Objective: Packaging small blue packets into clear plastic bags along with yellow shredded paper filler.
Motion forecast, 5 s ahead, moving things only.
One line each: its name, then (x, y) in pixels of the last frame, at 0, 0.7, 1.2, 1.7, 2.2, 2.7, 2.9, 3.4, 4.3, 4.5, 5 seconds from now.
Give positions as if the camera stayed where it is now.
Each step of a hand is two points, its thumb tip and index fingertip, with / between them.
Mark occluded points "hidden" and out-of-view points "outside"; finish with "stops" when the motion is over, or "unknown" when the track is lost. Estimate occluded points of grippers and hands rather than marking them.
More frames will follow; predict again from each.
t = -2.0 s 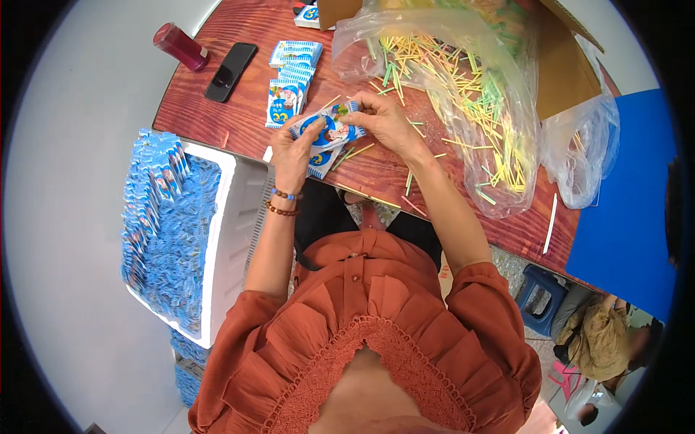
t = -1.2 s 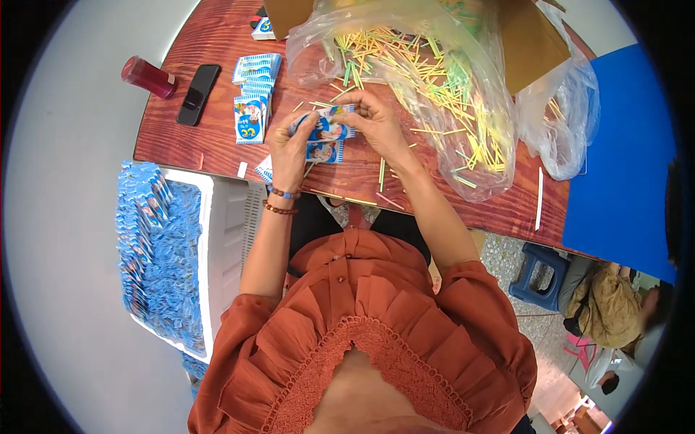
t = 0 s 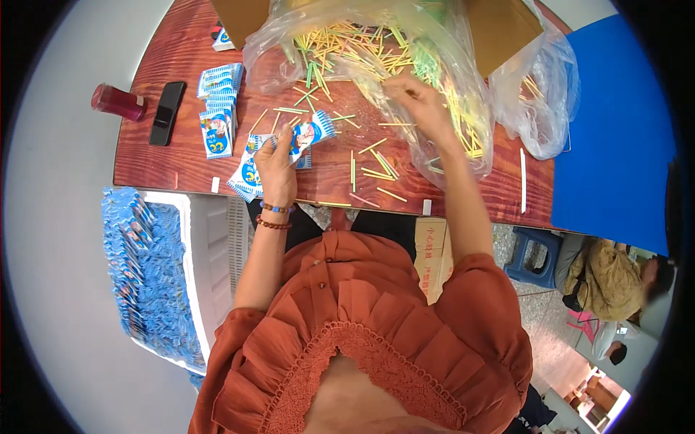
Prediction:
blue and white CC packet: (304, 136) (306, 132) (305, 134) (334, 122) (350, 116) (348, 113) (349, 111) (341, 109) (337, 110) (339, 107) (347, 88)
bunch of yellow and green sticks: hidden hidden (422, 74) (438, 70) (431, 67) (418, 70) (412, 76) (409, 83) (385, 75) (371, 87) hidden
left hand: (285, 129)/(295, 134) (287, 127)/(298, 126) (289, 129)/(296, 128) (317, 116)/(326, 118) (336, 108)/(341, 110) (326, 105)/(337, 108) (326, 105)/(336, 109) (319, 104)/(328, 107) (317, 100)/(329, 104) (319, 98)/(330, 102) (331, 80)/(341, 76)
right hand: (390, 98)/(384, 89) (404, 89)/(409, 76) (416, 84)/(425, 73) (434, 67)/(431, 61) (431, 62)/(426, 59) (412, 60)/(402, 62) (402, 66)/(385, 70) (404, 74)/(394, 66) (369, 76)/(344, 72) (371, 81)/(352, 68) (361, 69)/(358, 44)

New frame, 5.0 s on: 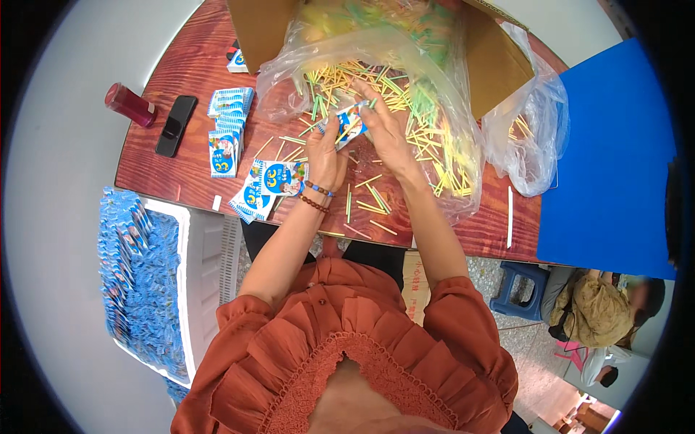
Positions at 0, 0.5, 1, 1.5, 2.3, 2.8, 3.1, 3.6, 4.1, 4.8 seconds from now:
blue and white CC packet: (346, 125) (351, 112) (369, 113) (308, 137) (222, 159) stops
blue and white CC packet: (285, 178) (285, 178) (285, 178) (285, 178) (290, 178) (279, 161) (295, 160) (302, 158) (286, 161) (282, 165)
left hand: (333, 116)/(342, 113) (335, 112)/(345, 105) (354, 129)/(326, 103) (299, 140)/(305, 133) (218, 168)/(200, 159) (273, 155)/(274, 151) (283, 155)/(287, 152) (286, 149)/(297, 150) (270, 151)/(283, 151) (264, 155)/(277, 154)
right hand: (362, 109)/(360, 83) (367, 115)/(372, 91) (387, 106)/(383, 93) (313, 127)/(309, 123) (298, 167)/(305, 157) (294, 160)/(293, 155) (308, 152)/(305, 153) (319, 170)/(314, 156) (327, 83)/(326, 85) (359, 98)/(355, 81)

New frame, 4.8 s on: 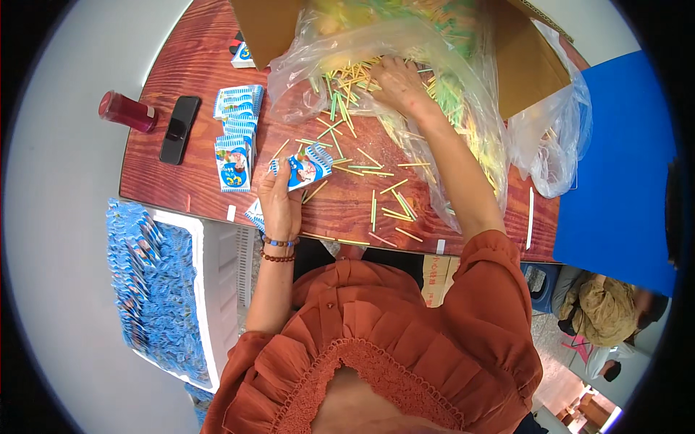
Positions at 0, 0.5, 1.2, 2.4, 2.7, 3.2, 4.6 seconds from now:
blue and white CC packet: (302, 169) (302, 169) (302, 166) (318, 169) (323, 169) (341, 170) (359, 149)
bunch of yellow and green sticks: hidden hidden hidden hidden (403, 63) (421, 69) (391, 143)
left hand: (282, 160)/(295, 158) (283, 162)/(295, 160) (281, 161)/(293, 159) (301, 161)/(313, 159) (304, 162)/(313, 160) (321, 161)/(329, 159) (331, 143)/(353, 137)
right hand: (381, 92)/(376, 73) (378, 84)/(380, 81) (372, 70)/(373, 65) (381, 74)/(384, 72) (395, 69)/(402, 63) (409, 68)/(407, 65) (415, 122)/(384, 94)

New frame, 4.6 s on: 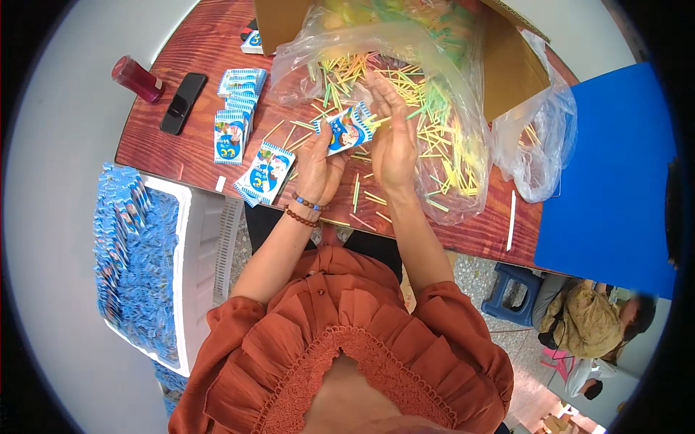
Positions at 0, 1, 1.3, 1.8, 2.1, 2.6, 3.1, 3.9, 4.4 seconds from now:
blue and white CC packet: (346, 129) (312, 112) (269, 122) (227, 142) (228, 144) stops
blue and white CC packet: (267, 173) (267, 173) (267, 173) (267, 173) (259, 174) (264, 168) (264, 162) (308, 141) (311, 146)
left hand: (322, 123)/(342, 120) (294, 115)/(310, 104) (256, 132)/(265, 126) (232, 160)/(210, 150) (230, 160)/(210, 150) (265, 169)/(250, 163) (256, 159)/(247, 154) (293, 138)/(294, 132) (289, 138)/(297, 141)
right hand: (398, 103)/(373, 81) (338, 114)/(332, 111) (290, 116)/(286, 120) (251, 130)/(259, 120) (277, 155)/(286, 143) (281, 146)/(281, 139) (280, 141)/(276, 133) (319, 135)/(316, 135) (329, 130)/(322, 134)

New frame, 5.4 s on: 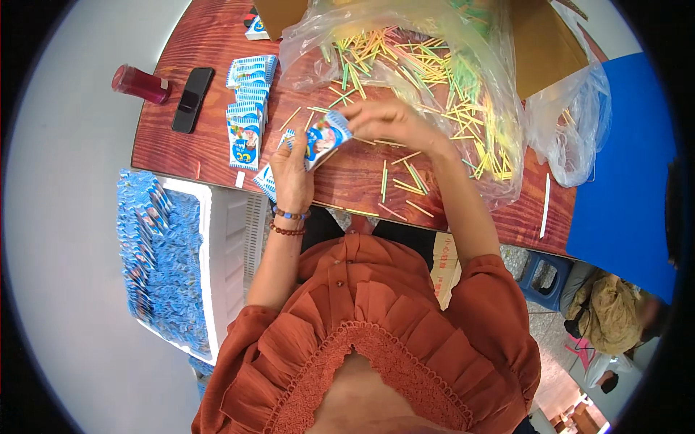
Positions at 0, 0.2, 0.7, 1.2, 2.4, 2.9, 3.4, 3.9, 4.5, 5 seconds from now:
blue and white CC packet: (320, 140) (311, 135) (304, 136) (313, 135) (360, 128) (355, 128) (349, 119) (335, 100) (243, 141) (240, 146)
bunch of yellow and green sticks: hidden hidden hidden hidden (420, 99) (399, 104) hidden hidden hidden hidden
left hand: (299, 132)/(313, 133) (287, 130)/(304, 128) (279, 132)/(294, 131) (291, 132)/(304, 125) (334, 113)/(352, 120) (333, 113)/(350, 116) (330, 105)/(349, 99) (304, 106)/(317, 95) (227, 164)/(220, 156) (255, 162)/(235, 153)
right hand: (358, 130)/(343, 125) (361, 56)/(362, 53) (334, 29)/(341, 17) (368, 36)/(373, 32) (417, 94)/(401, 85) (392, 101)/(376, 89) (364, 117)/(355, 75) (360, 103)/(353, 101) (251, 130)/(260, 141) (300, 140)/(305, 128)

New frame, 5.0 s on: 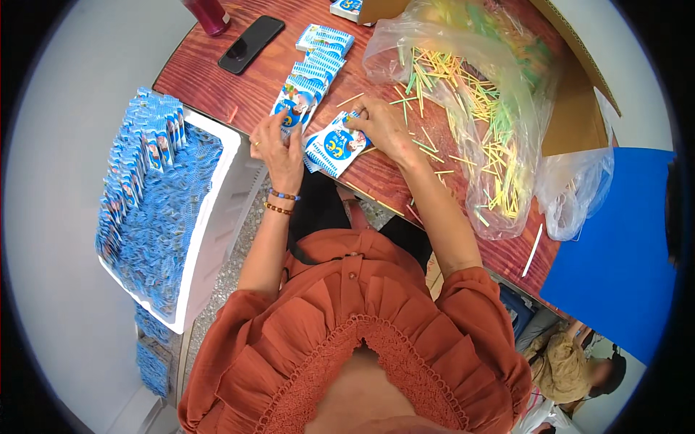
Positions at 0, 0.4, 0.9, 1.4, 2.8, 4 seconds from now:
blue and white CC packet: (339, 143) (360, 127) (378, 125) (397, 130) (425, 128) (420, 127)
left hand: (298, 128)/(282, 112) (346, 124)/(334, 112) (345, 116)/(341, 109) (366, 113)/(367, 113) (378, 111)/(388, 121) (370, 110)/(380, 115)
right hand: (350, 123)/(356, 115) (374, 107)/(367, 109) (382, 105)/(376, 98) (396, 121)/(391, 120) (471, 87)/(479, 83) (471, 106)/(472, 99)

